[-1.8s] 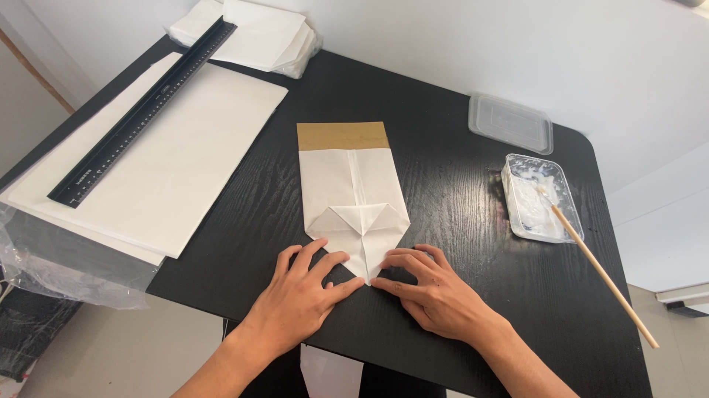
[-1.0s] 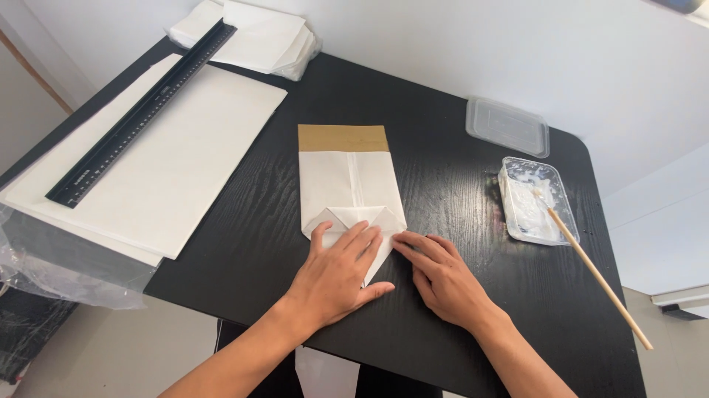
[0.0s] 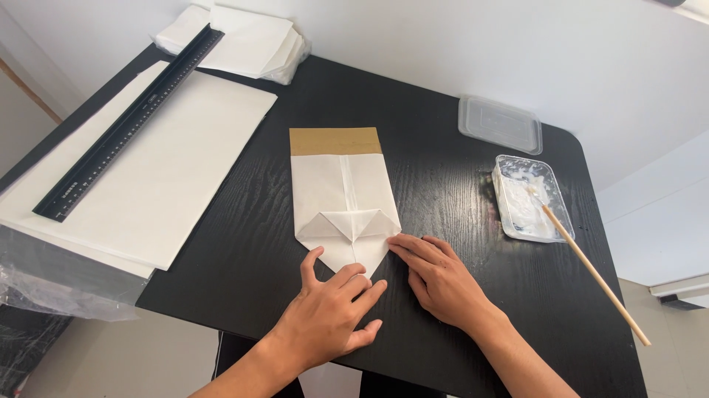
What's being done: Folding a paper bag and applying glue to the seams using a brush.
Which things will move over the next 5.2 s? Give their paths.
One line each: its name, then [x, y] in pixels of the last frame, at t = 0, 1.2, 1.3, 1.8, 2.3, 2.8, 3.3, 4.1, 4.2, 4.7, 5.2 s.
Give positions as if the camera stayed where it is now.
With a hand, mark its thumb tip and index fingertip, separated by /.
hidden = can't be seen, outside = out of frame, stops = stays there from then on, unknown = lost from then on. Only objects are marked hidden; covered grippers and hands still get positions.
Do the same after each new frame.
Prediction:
left hand: [378, 321]/[379, 289] [343, 323]/[362, 301] [343, 325]/[360, 308] [349, 269]/[350, 234] [352, 271]/[350, 240] [349, 265]/[347, 243] [345, 262]/[345, 241] [331, 295]/[332, 273] [334, 301]/[338, 279] [340, 304]/[341, 270] [348, 296]/[354, 289]
right hand: [414, 268]/[390, 245] [410, 271]/[382, 253] [410, 271]/[380, 255] [412, 271]/[378, 255] [410, 269]/[379, 254] [389, 249]/[357, 239] [387, 248]/[354, 243] [406, 275]/[376, 259] [406, 282]/[373, 269] [404, 283]/[372, 265] [401, 286]/[368, 267]

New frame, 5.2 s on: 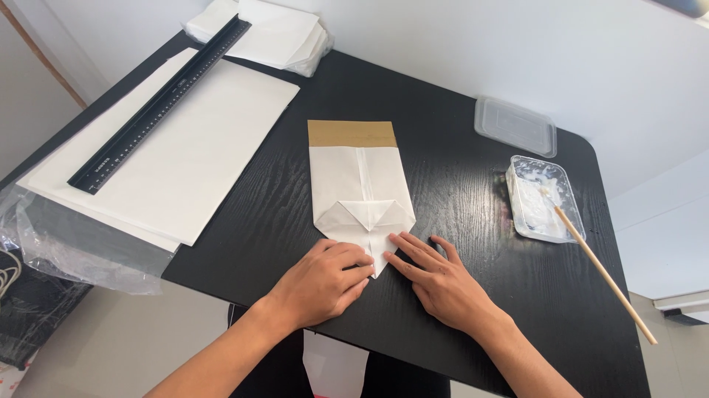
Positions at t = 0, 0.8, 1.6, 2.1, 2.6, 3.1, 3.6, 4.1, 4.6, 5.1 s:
white paper bag with brown top band: [359, 192] [369, 253] [365, 263] [365, 258] [364, 259] [365, 259] [363, 259] [364, 259] [363, 253] [357, 226]
left hand: [365, 281]/[371, 274] [347, 354]/[347, 316] [348, 353]/[336, 349] [364, 351]/[369, 333] [395, 348]/[386, 347] [384, 356]/[368, 362] [346, 343]/[342, 353] [369, 360]/[362, 360] [348, 336]/[343, 339] [354, 298]/[354, 293]
right hand: [415, 276]/[384, 255] [404, 365]/[391, 327] [396, 351]/[397, 344] [394, 351]/[398, 346] [396, 347]/[397, 343] [396, 347]/[398, 342] [397, 347]/[398, 342] [398, 347]/[399, 342] [401, 338]/[402, 332] [401, 296]/[403, 295]

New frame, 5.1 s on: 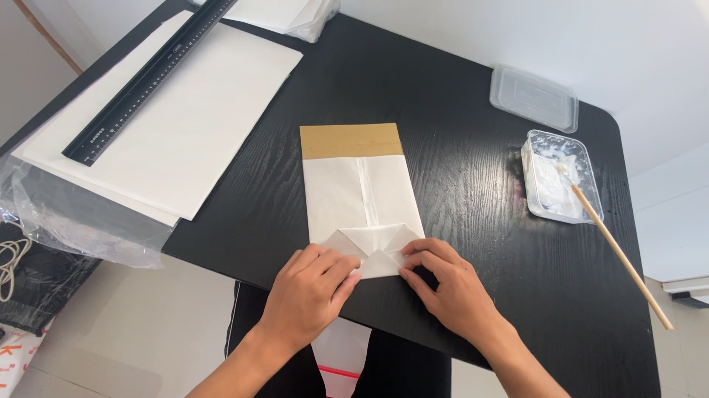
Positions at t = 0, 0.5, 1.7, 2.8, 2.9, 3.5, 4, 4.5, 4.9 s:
white paper bag with brown top band: [360, 201] [361, 182] [355, 176] stops
long wooden glue brush: [615, 245] [615, 245] [615, 245] [688, 185] [683, 188] [687, 194] [645, 215] [605, 235] [558, 241]
left hand: [355, 275]/[355, 270] [354, 248]/[372, 229] [347, 241]/[369, 218] [354, 258]/[360, 256] stops
right hand: [404, 273]/[406, 272] [410, 246]/[410, 245] [389, 298]/[415, 242] [674, 180]/[649, 190] [671, 185]/[643, 195] outside/[685, 194] [675, 217]/[654, 224] [611, 228]/[595, 236] [558, 233]/[540, 243]

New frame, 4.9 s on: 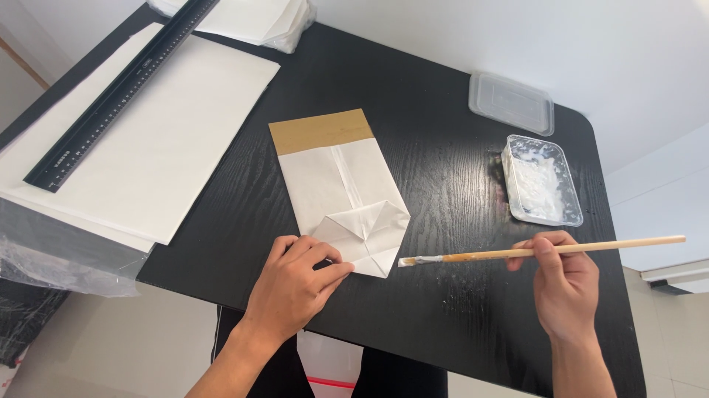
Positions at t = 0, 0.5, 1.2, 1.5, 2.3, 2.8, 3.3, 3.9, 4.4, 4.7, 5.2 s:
long wooden glue brush: [543, 251] [534, 248] [552, 244] [561, 242] [560, 237] [528, 223] [495, 227] [500, 231] [520, 236] [531, 237] [546, 235]
right hand: [542, 239]/[525, 249] [526, 239]/[509, 251] [544, 235]/[529, 243] [555, 235]/[540, 235] [534, 237]/[527, 228] [513, 225]/[505, 218] [468, 237]/[464, 230] [473, 239]/[468, 233] [493, 241]/[487, 237] [512, 238]/[504, 233] [523, 237]/[516, 233]

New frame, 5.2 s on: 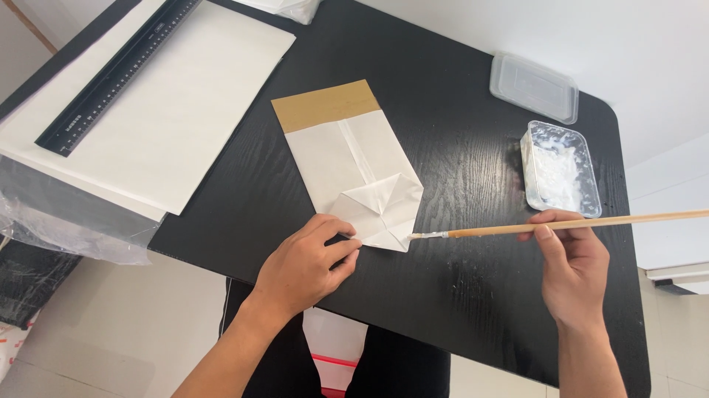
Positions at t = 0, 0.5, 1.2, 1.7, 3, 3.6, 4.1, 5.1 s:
long wooden glue brush: [574, 223] [572, 222] [668, 184] [649, 165] [658, 126] [670, 166] [593, 217] [563, 236]
right hand: [542, 226]/[535, 222] [542, 222]/[534, 220] [685, 185]/[686, 192] [649, 156]/[649, 165] [654, 127]/[653, 130] [691, 176]/[692, 168] [595, 217]/[587, 210] [527, 236]/[520, 237]

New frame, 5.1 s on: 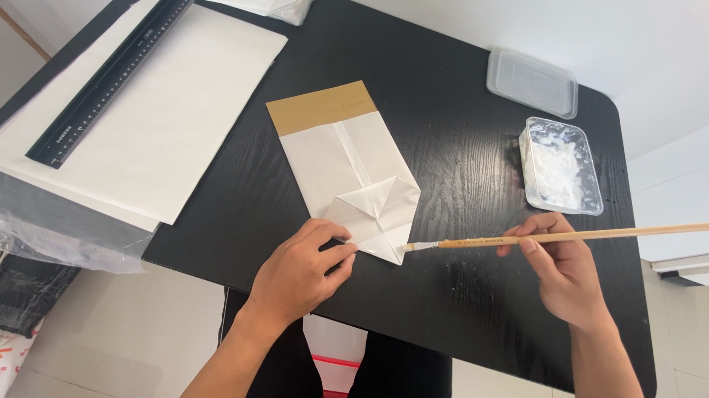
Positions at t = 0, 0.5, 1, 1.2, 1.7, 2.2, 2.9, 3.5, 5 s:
white paper bag with brown top band: [345, 168] [345, 168] [345, 168] [345, 168] [345, 168] [345, 167] [347, 168] [345, 168] [369, 157]
long wooden glue brush: [563, 235] [568, 238] [570, 238] [565, 245] [565, 245] [566, 240] [572, 238] [536, 241] [438, 159]
left hand: [350, 255]/[351, 252] [350, 253]/[349, 251] [350, 254]/[350, 251] [350, 254]/[349, 252] [350, 253]/[349, 252] [350, 253]/[349, 252] [349, 253]/[349, 252] [340, 253]/[352, 247] [302, 232]/[322, 214]
right hand: [526, 236]/[518, 237] [527, 238]/[519, 235] [528, 238]/[522, 236] [524, 246]/[517, 245] [525, 245]/[517, 243] [521, 244]/[515, 242] [527, 236]/[523, 235] [494, 242]/[486, 234] [446, 156]/[438, 155]

